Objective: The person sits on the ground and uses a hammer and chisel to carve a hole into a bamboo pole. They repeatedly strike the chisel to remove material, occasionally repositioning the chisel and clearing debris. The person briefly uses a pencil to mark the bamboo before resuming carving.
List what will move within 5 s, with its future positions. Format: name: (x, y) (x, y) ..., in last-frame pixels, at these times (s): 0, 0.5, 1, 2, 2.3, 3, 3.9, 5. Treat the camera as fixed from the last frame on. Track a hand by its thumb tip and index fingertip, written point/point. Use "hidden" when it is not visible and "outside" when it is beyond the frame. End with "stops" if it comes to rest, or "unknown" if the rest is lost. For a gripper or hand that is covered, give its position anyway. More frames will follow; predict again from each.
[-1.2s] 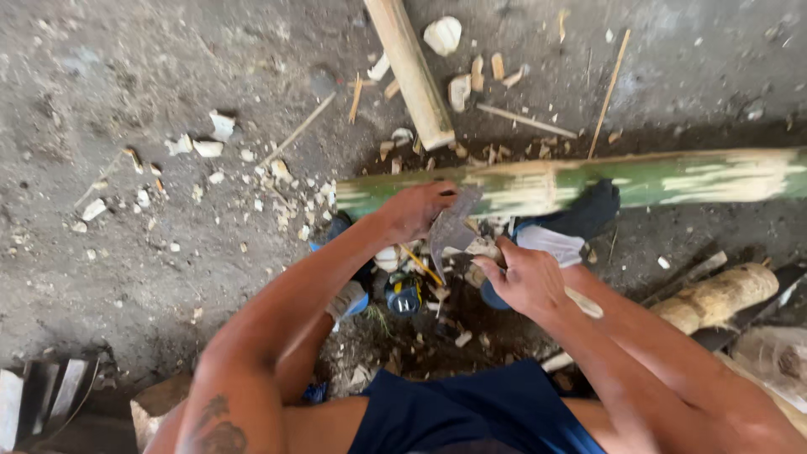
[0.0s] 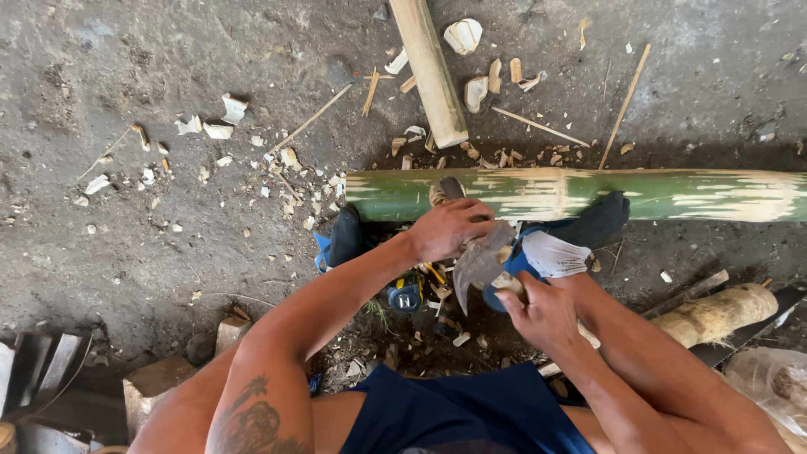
claw hammer with wooden handle: (502, 280) (503, 277) (533, 280) (540, 184) (543, 160) (497, 119) (519, 133) (491, 89)
chisel with wooden handle: (464, 208) (471, 218) (481, 214) (442, 107) (454, 118) (456, 143) (459, 137) (439, 143)
left hand: (469, 246)/(501, 226) (468, 241)/(498, 218) (477, 242)/(507, 213) (461, 115)/(455, 81) (473, 121)/(466, 91) (464, 145)/(466, 115) (478, 156)/(468, 110) (452, 159)/(443, 124)
right hand: (501, 292)/(516, 285) (502, 293)/(510, 290) (521, 291)/(530, 287) (528, 209)/(534, 208) (531, 183)/(539, 176) (507, 141)/(519, 129) (515, 165)/(534, 167) (502, 143)/(513, 130)

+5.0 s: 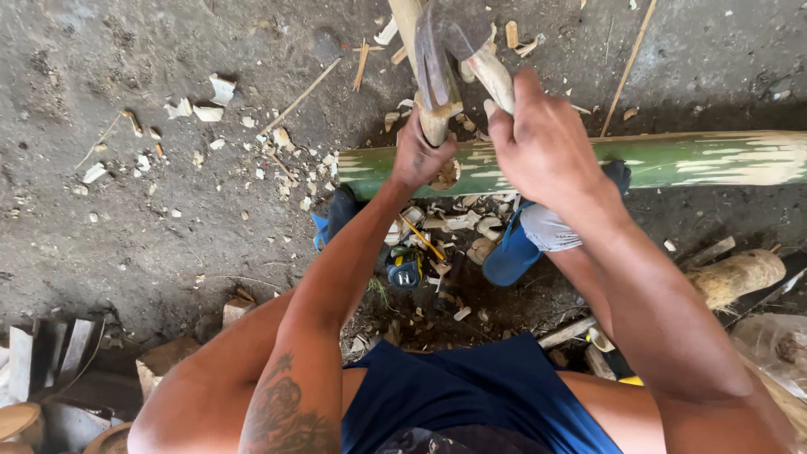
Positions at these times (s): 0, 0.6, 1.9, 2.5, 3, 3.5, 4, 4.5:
claw hammer with wooden handle: (485, 69) (465, 159) (432, 137) (467, 138) (426, 151) (437, 151) (478, 168) (442, 185)
chisel with wooden handle: (435, 129) (442, 163) (412, 151) (403, 151) (399, 163) (416, 165) (372, 128) (274, 188)
left hand: (449, 145)/(439, 108) (465, 159)/(451, 117) (444, 157)/(425, 136) (437, 156)/(413, 140) (427, 157)/(402, 149) (447, 168)/(435, 161) (384, 110)/(346, 96) (308, 186)/(308, 155)
right hand: (498, 125)/(510, 112) (477, 182)/(491, 161) (458, 166)/(472, 154) (489, 174)/(501, 165) (455, 173)/(466, 154) (470, 173)/(480, 150) (490, 195)/(504, 185) (449, 211)/(462, 212)

